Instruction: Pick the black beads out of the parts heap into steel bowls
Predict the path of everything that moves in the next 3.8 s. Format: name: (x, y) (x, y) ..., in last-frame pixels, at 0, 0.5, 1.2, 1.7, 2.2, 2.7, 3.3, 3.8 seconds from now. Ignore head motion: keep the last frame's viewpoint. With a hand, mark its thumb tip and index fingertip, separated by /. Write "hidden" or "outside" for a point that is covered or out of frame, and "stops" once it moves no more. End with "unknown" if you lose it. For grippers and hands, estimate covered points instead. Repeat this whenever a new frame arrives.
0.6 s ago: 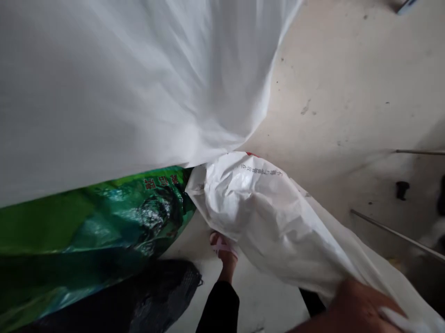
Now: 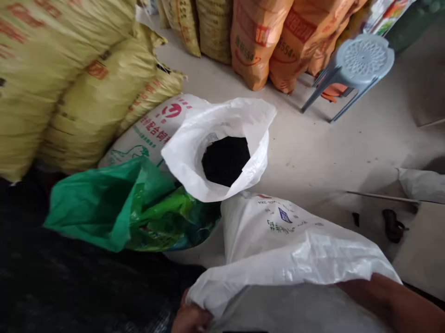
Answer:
white woven sack of black beads with blue print: (292, 257) (220, 235) (220, 250) stops
steel bowl: hidden (237, 220) (268, 236) (269, 240) (283, 237) (282, 279) outside outside
left hand: (234, 245)/(234, 236) (185, 226)/(192, 220) (233, 228)/(236, 218) (273, 203)/(276, 200) (212, 222)/(235, 211) (228, 268)/(236, 261) outside outside

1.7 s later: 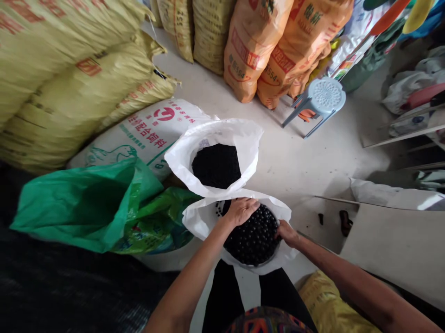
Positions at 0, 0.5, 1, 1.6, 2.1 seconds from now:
steel bowl: (252, 235) (264, 230) (262, 256) (265, 308) (227, 311)
left hand: (257, 203)/(259, 201) (207, 219)/(226, 211) (221, 254)/(228, 248) (208, 313)/(213, 307) (173, 329)/(178, 312)
right hand: (275, 234)/(276, 231) (291, 235)/(293, 233) (302, 258)/(301, 248) (326, 299)/(298, 277) (302, 302)/(273, 273)

